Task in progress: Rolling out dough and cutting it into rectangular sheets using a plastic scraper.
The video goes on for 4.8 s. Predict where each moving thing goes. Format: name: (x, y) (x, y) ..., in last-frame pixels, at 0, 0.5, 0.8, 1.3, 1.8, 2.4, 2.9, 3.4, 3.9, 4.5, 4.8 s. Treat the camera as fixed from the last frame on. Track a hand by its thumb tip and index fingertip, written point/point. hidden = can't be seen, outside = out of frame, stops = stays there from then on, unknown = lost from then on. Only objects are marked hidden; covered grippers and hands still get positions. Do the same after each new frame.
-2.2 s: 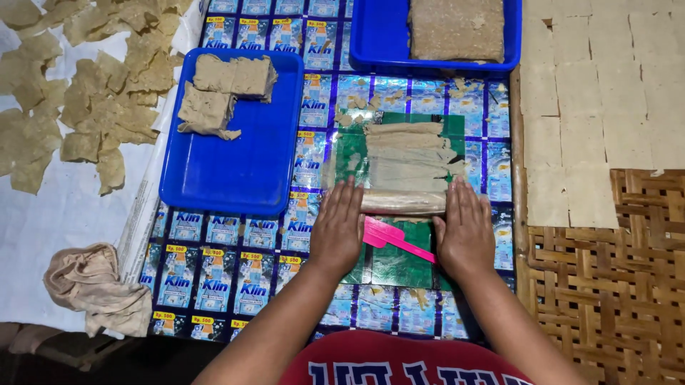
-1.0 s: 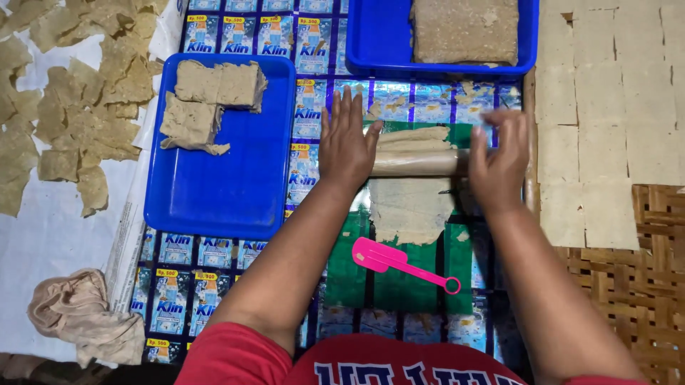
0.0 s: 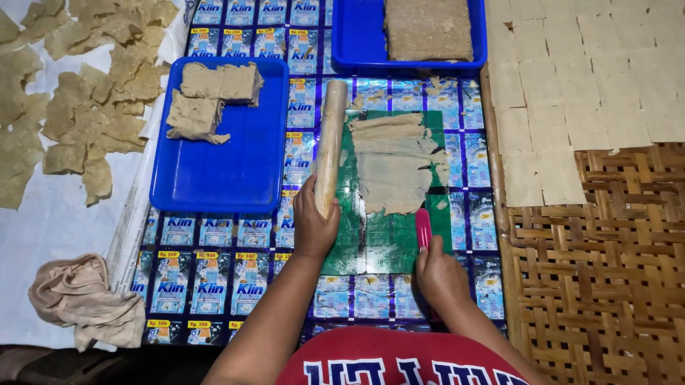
pink plastic scraper: (426, 251) (426, 233) (427, 221) (427, 197) (427, 171) (377, 234) (375, 219) (375, 184) (423, 160) (457, 201) (484, 190)
right hand: (423, 250)/(433, 248) (423, 229)/(435, 228) (424, 217)/(437, 213) (423, 194)/(436, 191) (424, 168)/(436, 166) (373, 234)/(384, 228) (370, 220)/(384, 213) (371, 182)/(383, 177) (420, 162)/(426, 158) (457, 204)/(462, 201) (478, 196)/(474, 189)

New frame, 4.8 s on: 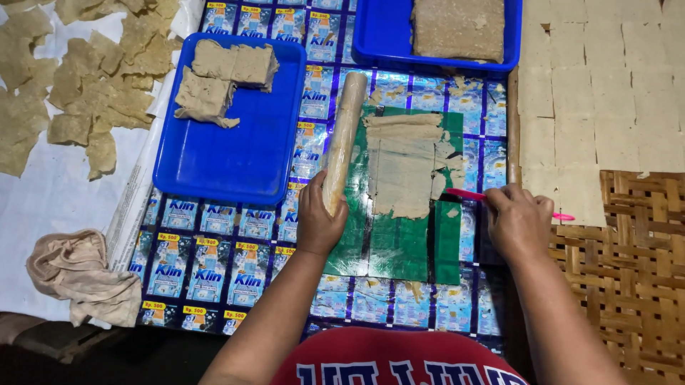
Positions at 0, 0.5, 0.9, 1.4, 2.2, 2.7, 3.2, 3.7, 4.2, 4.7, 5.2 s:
pink plastic scraper: (495, 201) (471, 192) (434, 188) (464, 175) (453, 187) (446, 186) (489, 171) (473, 161) (437, 157) (466, 184) (424, 236)
right hand: (488, 207)/(485, 199) (460, 194)/(460, 190) (420, 192)/(423, 189) (452, 179)/(453, 174) (452, 183)/(463, 183) (444, 182)/(457, 182) (487, 174)/(487, 171) (468, 164)/(466, 160) (427, 161)/(430, 160) (457, 179)/(463, 187) (422, 242)/(425, 239)

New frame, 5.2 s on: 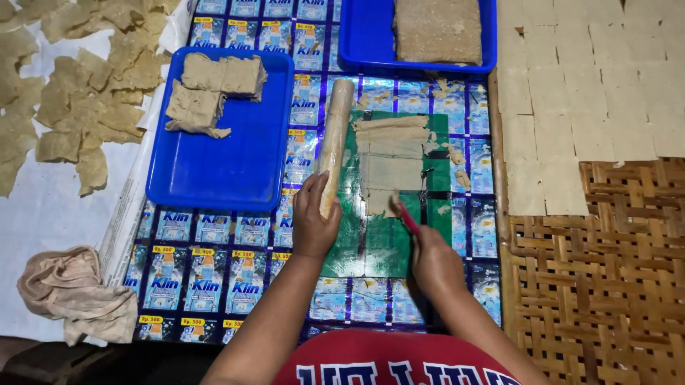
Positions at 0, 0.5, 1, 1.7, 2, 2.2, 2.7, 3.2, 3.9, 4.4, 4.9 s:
pink plastic scraper: (418, 231) (414, 243) (461, 206) (425, 155) (423, 154) (422, 154) (460, 180) (459, 218) (461, 192) (463, 198) (463, 198)
thin rectangular dough sheet: (394, 174) (394, 174) (394, 174) (394, 174) (394, 174) (394, 174) (394, 174) (394, 174) (392, 165) (422, 185) (498, 235)
small dough scrap: (381, 204) (380, 208) (396, 212) stops
left hand: (335, 201)/(324, 174) (346, 201)/(339, 174) (354, 202)/(352, 176) (346, 204)/(351, 184) (345, 204)/(351, 185) (345, 203)/(351, 184) (346, 202)/(351, 184) (396, 201)/(380, 169) (389, 160)/(389, 155) (398, 171)/(411, 167) (460, 227)/(460, 217)
right hand: (417, 237)/(420, 234) (416, 257)/(406, 236) (460, 213)/(458, 199) (424, 159)/(424, 153) (420, 158)/(420, 152) (418, 160)/(417, 153) (458, 179)/(462, 168) (467, 236)/(449, 208) (469, 209)/(455, 189) (464, 184)/(434, 180) (534, 230)/(514, 219)

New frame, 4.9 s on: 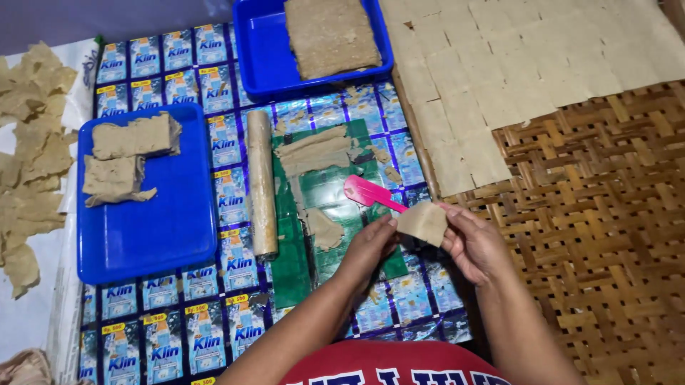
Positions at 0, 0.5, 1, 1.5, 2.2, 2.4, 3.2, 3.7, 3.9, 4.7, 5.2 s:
wooden rolling pin: (261, 182) (261, 182) (261, 182) (261, 182) (266, 171) stops
pink plastic scraper: (385, 200) (385, 200) (385, 200) (385, 200) (387, 191) (380, 234) (370, 163) (391, 124) (363, 125) (370, 166) (383, 169)
large flattened piece of dough: (315, 151) (315, 151) (315, 151) (315, 151) (315, 151) (315, 151) (321, 145) (332, 146) (338, 144) (334, 159) (340, 160)
thin rectangular dough sheet: (423, 222) (517, 127) (519, 142) stops
left hand: (390, 224)/(393, 214) (401, 247)/(395, 218) (403, 247)/(398, 219) (401, 247)/(396, 218) (293, 232)/(292, 212) (289, 234)/(288, 211) (291, 235)/(287, 209) (302, 179)/(306, 151) (301, 147)/(309, 122) (353, 171)/(349, 139) (327, 169)/(320, 138)
right hand: (454, 210)/(437, 204) (527, 133)/(532, 118) (530, 158)/(537, 142) (528, 161)/(544, 144) (405, 206)/(392, 188) (396, 235)/(380, 223) (371, 164)/(370, 161) (394, 121)/(394, 117) (369, 125)/(363, 121) (369, 174)/(378, 171) (376, 175)/(385, 174)

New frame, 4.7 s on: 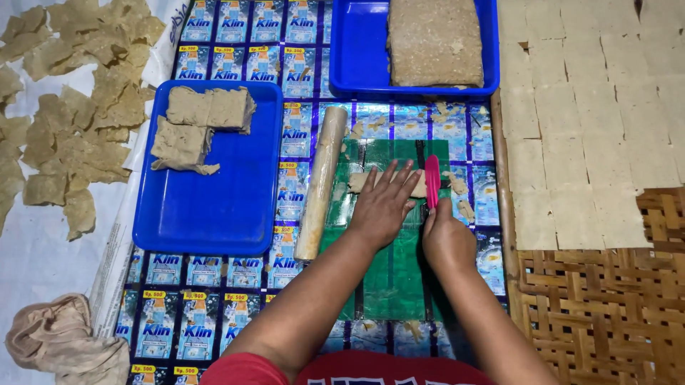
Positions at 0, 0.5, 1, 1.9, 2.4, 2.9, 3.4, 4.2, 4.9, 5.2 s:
wooden rolling pin: (321, 182) (321, 182) (321, 182) (321, 182) (321, 182) (306, 181) (382, 194) (391, 180) (388, 184) (387, 194)
pink plastic scraper: (433, 200) (446, 206) (376, 205) (465, 227) (424, 278) (401, 297) (394, 294) stops
left hand: (415, 204)/(419, 169) (388, 195)/(388, 162) (362, 193)/(360, 172) (377, 194)/(388, 167) (394, 205)/(392, 171) (311, 203)/(292, 174) (367, 212)/(377, 177) (361, 150)/(352, 120) (360, 156)/(352, 125) (360, 170)/(347, 137)
right hand: (432, 210)/(441, 207) (439, 211)/(448, 211) (375, 216)/(384, 213) (459, 236)/(453, 239) (437, 283)/(436, 276) (415, 288)/(409, 270) (437, 172)/(445, 169) (426, 154)/(423, 117) (418, 158)/(426, 126) (417, 173)/(430, 139)

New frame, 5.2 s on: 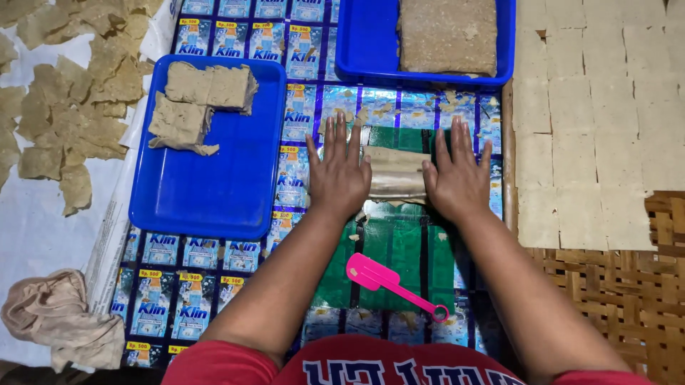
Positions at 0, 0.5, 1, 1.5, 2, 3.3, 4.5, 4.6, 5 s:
wooden rolling pin: (393, 185) (389, 206) (389, 196) (388, 211) (392, 194) (398, 178) (388, 221) (387, 230) (392, 215)
large flattened piece of dough: (397, 174) (395, 179) (393, 177) (395, 184) (396, 189) (398, 203) (393, 190) stops
left hand: (365, 159)/(354, 123) (363, 201)/(353, 168) (364, 184)/(353, 149) (361, 215)/(354, 181) (362, 169)/(353, 134) (370, 128)/(356, 91) (358, 240)/(349, 207) (360, 257)/(350, 222) (366, 221)/(355, 186)
right hand: (425, 165)/(442, 130) (430, 202)/(444, 174) (425, 185)/(443, 152) (424, 212)/(446, 179) (425, 170)/(442, 137) (438, 132)/(453, 104) (420, 236)/(441, 201) (423, 251)/(442, 216) (422, 216)/(446, 181)

